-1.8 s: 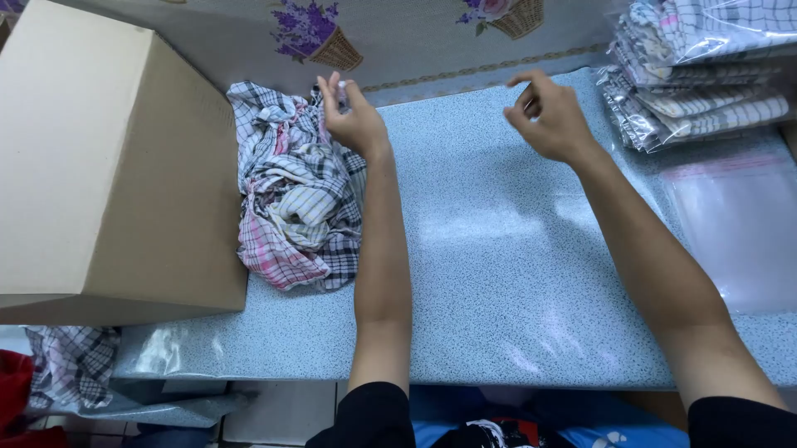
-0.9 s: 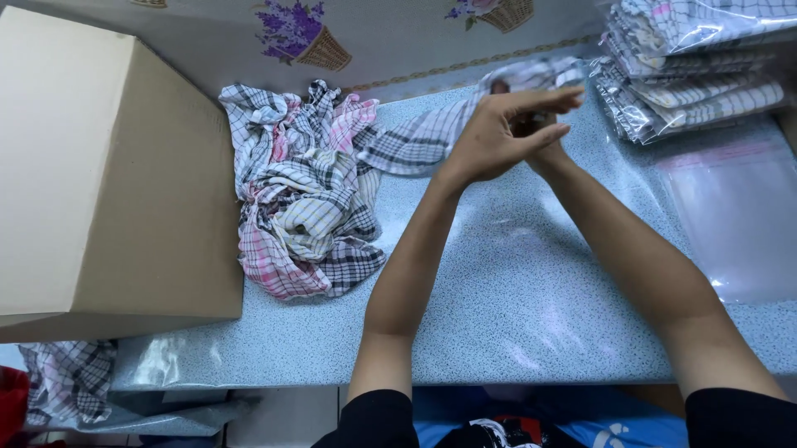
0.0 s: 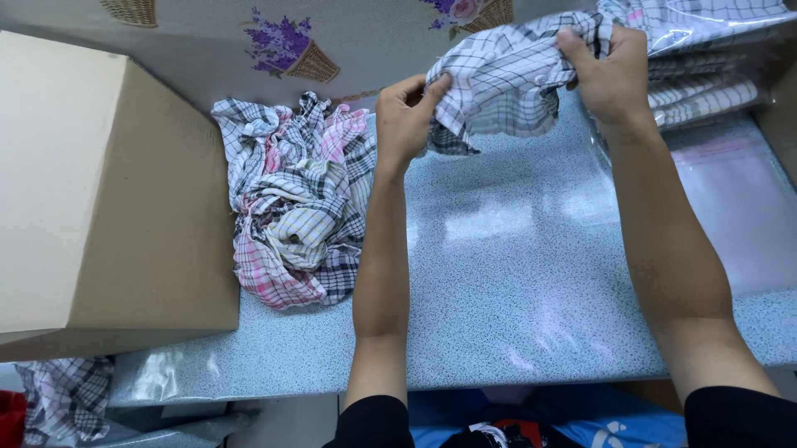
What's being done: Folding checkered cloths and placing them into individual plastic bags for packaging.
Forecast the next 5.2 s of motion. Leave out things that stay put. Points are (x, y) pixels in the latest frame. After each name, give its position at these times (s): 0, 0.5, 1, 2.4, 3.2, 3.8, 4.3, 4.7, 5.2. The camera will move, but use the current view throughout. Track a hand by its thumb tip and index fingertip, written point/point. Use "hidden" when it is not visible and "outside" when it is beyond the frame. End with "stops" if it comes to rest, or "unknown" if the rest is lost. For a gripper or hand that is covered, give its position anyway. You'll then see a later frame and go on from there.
white and black checkered cloth: (511, 75) (506, 64) (491, 84) (519, 108) (471, 144) (474, 150) (472, 149) (467, 143) (461, 156)
left hand: (444, 82)/(448, 86) (385, 73)/(375, 66) (356, 72)/(354, 54) (364, 101)/(357, 86) (399, 117)/(405, 104) (390, 96)/(383, 83) (387, 94)/(387, 87) (373, 92)/(363, 76) (338, 96)/(341, 84)
right hand: (558, 33)/(570, 55) outside outside (653, 9)/outside (508, 110)/(513, 62) (447, 215)/(425, 200) (447, 192)/(444, 181) (469, 182)/(466, 174) (484, 154)/(473, 124)

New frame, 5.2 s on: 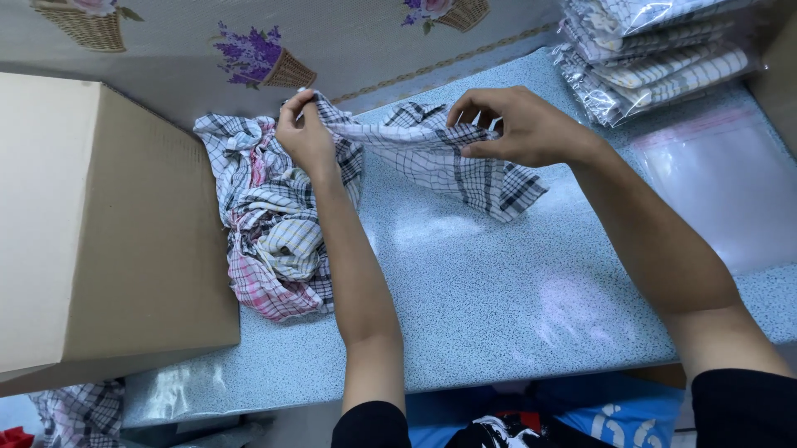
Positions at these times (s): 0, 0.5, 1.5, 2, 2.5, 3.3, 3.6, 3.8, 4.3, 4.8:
white and black checkered cloth: (442, 156) (468, 161) (475, 97) (487, 169) (449, 177) (470, 165) stops
left hand: (313, 104)/(315, 92) (443, 115)/(447, 93) (264, 105)/(240, 75) (399, 99)/(353, 60) (449, 145)/(417, 116) (446, 127)/(419, 108) (448, 124)/(416, 106) (448, 123)/(399, 110) (452, 127)/(407, 104) (477, 129)/(426, 102)
right hand: (463, 154)/(450, 123) (456, 123)/(450, 106) outside (577, 6)/outside (515, 101)/(507, 85) (461, 154)/(467, 103) (453, 150)/(454, 116) (467, 131)/(481, 94) (481, 126)/(501, 86) (473, 125)/(483, 81)

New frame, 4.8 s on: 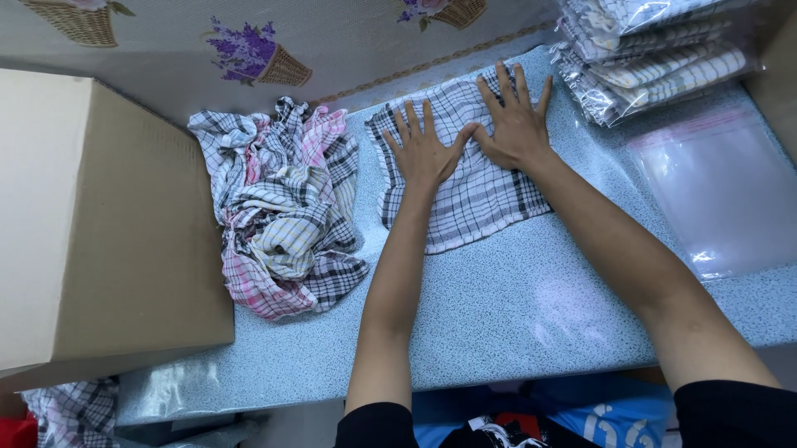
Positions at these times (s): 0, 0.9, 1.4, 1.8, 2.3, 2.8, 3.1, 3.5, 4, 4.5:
white and black checkered cloth: (461, 164) (454, 157) (453, 156) (455, 159) (456, 151) (400, 163) (453, 145) (444, 167) (444, 158) (444, 158)
left hand: (472, 126)/(421, 99) (415, 115)/(395, 103) (370, 132)/(358, 118) (377, 111)/(376, 113) (378, 89)/(375, 95) (280, 92)/(251, 59) (366, 79)/(323, 50) (435, 155)/(408, 99) (504, 158)/(494, 114) (517, 148)/(508, 138)
right hand: (467, 122)/(478, 78) (460, 133)/(471, 94) (465, 126)/(472, 97) (460, 127)/(461, 99) (407, 248)/(396, 232) (463, 158)/(451, 163) (513, 28)/(515, 21) (503, 88)/(511, 82) (507, 86)/(504, 90) (513, 93)/(516, 70)

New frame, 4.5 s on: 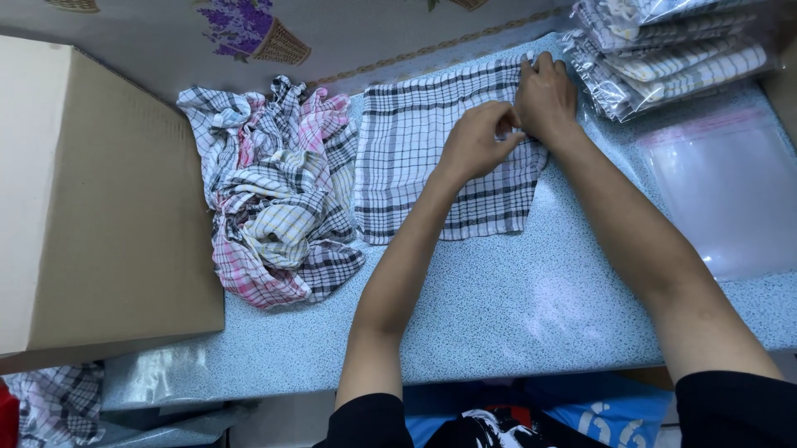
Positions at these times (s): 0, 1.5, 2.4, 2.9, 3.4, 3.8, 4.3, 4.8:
white and black checkered cloth: (448, 149) (452, 148) (468, 151) (466, 147) (478, 144) (470, 157) (471, 147) (479, 158)
left hand: (527, 143)/(518, 132) (540, 184)/(551, 176) (461, 116)/(433, 88) (379, 121)/(368, 104) (385, 91)/(376, 84) (375, 80)/(377, 73) (436, 113)/(440, 79) (436, 92)/(442, 89)
right hand: (523, 83)/(527, 59) (522, 77)/(519, 61) (490, 98)/(509, 64) (494, 97)/(504, 64) (405, 215)/(406, 198) (400, 243)/(396, 235) (446, 93)/(442, 98) (444, 97)/(449, 81)

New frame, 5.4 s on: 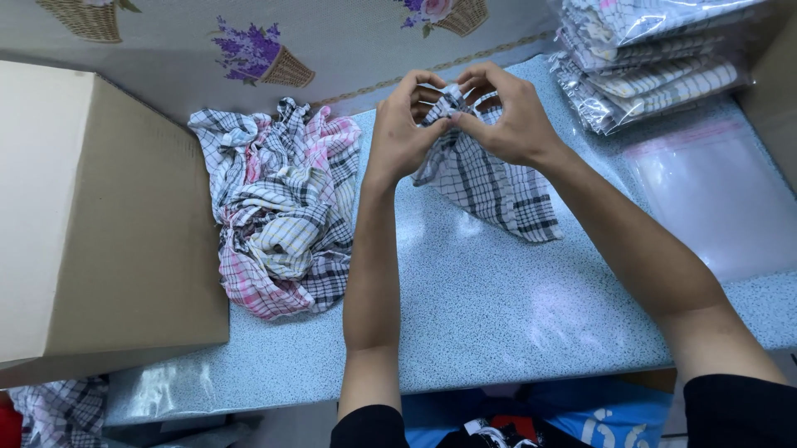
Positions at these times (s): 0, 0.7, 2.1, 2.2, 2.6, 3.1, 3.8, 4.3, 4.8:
white and black checkered cloth: (483, 172) (492, 173) (482, 153) (480, 151) (467, 149) (440, 161) (451, 189) (448, 182) (444, 155)
left hand: (457, 116)/(446, 88) (465, 141)/(460, 128) (419, 113)/(421, 119) (417, 110)/(417, 112) (404, 97)/(384, 75) (372, 88)/(352, 58) (460, 145)/(449, 117) (437, 110)/(439, 106) (409, 79)/(407, 68)
right hand: (453, 114)/(455, 83) (473, 105)/(471, 99) (503, 68)/(506, 45) (506, 69)/(504, 49) (492, 85)/(502, 59) (477, 108)/(478, 92) (452, 140)/(461, 124) (451, 148)/(453, 136) (450, 131)/(456, 124)

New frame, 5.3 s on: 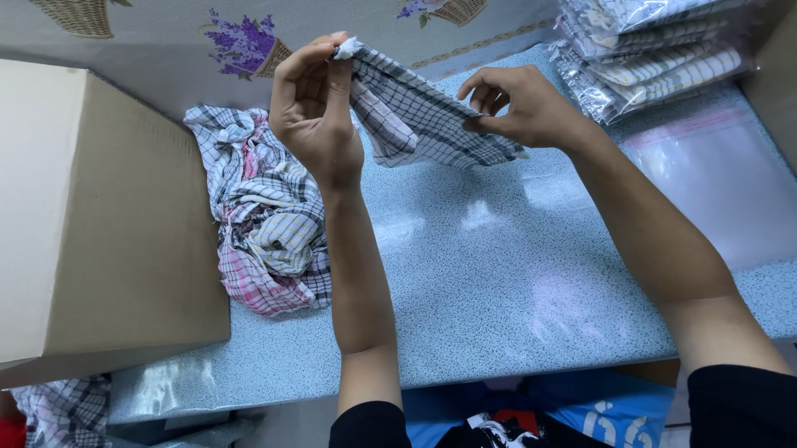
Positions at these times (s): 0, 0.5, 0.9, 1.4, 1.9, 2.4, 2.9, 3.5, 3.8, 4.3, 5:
white and black checkered cloth: (421, 118) (386, 107) (386, 111) (391, 102) (379, 110) (378, 106) (395, 103) (411, 112) (432, 105) (461, 129) (458, 135)
left hand: (342, 59)/(330, 51) (267, 70)/(247, 60) (259, 73)/(243, 66) (267, 73)/(246, 63) (257, 77)/(239, 67) (248, 81)/(231, 73) (285, 80)/(277, 67) (287, 81)/(276, 71) (323, 86)/(317, 71) (394, 153)/(382, 135) (375, 131)/(363, 127)
right hand: (464, 131)/(460, 106) (486, 117)/(481, 101) (501, 106)/(483, 93) (505, 91)/(468, 78) (478, 111)/(482, 97) (486, 81)/(489, 82) (492, 75)/(500, 66) (506, 63)/(512, 61) (523, 41)/(524, 45) (521, 126)/(535, 124) (457, 144)/(460, 105)

